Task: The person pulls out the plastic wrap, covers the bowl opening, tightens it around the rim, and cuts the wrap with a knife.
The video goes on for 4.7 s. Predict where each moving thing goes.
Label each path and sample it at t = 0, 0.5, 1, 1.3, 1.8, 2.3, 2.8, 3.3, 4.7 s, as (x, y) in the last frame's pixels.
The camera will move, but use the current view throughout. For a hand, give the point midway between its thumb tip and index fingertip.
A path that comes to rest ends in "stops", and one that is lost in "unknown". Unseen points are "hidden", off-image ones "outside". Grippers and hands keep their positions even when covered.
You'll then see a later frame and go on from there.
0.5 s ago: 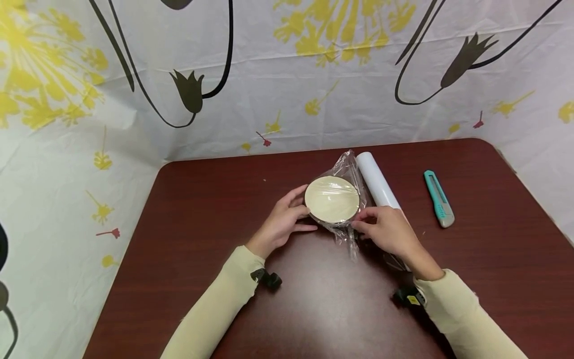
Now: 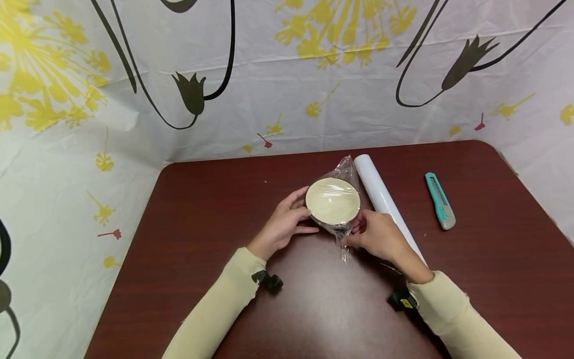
right hand: (353, 235) (361, 229) (359, 229) (360, 229) (357, 235) (351, 239) (354, 248) (351, 246) (350, 239)

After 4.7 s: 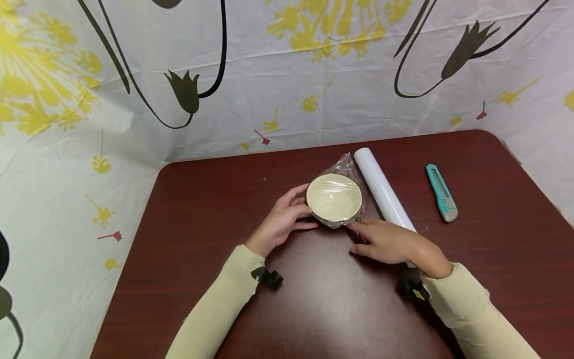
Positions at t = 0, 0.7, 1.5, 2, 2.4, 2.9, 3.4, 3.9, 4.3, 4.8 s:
white plastic wrap roll: (388, 203) (388, 203) (388, 203) (388, 203) (388, 203) (398, 201) (399, 198) (399, 198) (399, 198) (405, 198)
right hand: (350, 235) (364, 232) (360, 179) (354, 186) (353, 186) (356, 188) (364, 198) (373, 208) (368, 207) (366, 201)

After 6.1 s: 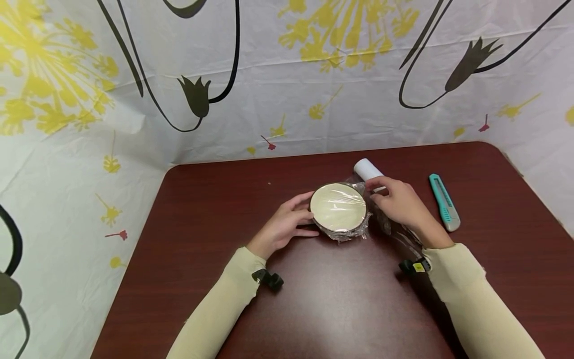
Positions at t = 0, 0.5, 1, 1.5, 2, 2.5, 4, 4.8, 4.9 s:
right hand: (374, 190) (361, 179) (353, 180) (347, 182) (349, 181) (343, 182) (377, 218) (374, 224) (375, 225)

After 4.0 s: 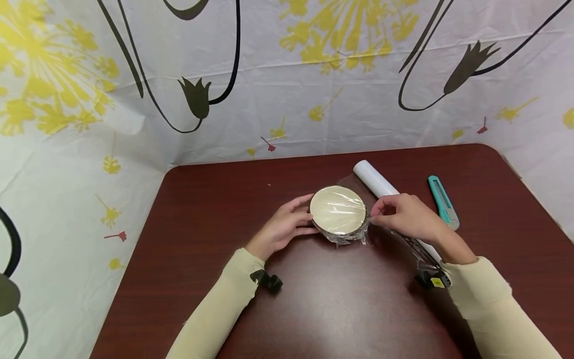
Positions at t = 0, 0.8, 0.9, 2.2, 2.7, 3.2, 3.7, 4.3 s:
right hand: (376, 219) (373, 225) (374, 226) (369, 236) (367, 234) (376, 213) (364, 192) (355, 190)

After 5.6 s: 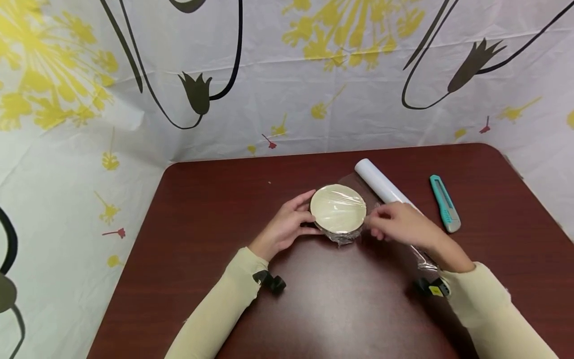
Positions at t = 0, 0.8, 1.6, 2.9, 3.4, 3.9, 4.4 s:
right hand: (373, 225) (356, 245) (363, 242) (365, 238) (364, 235) (371, 232) (369, 216)

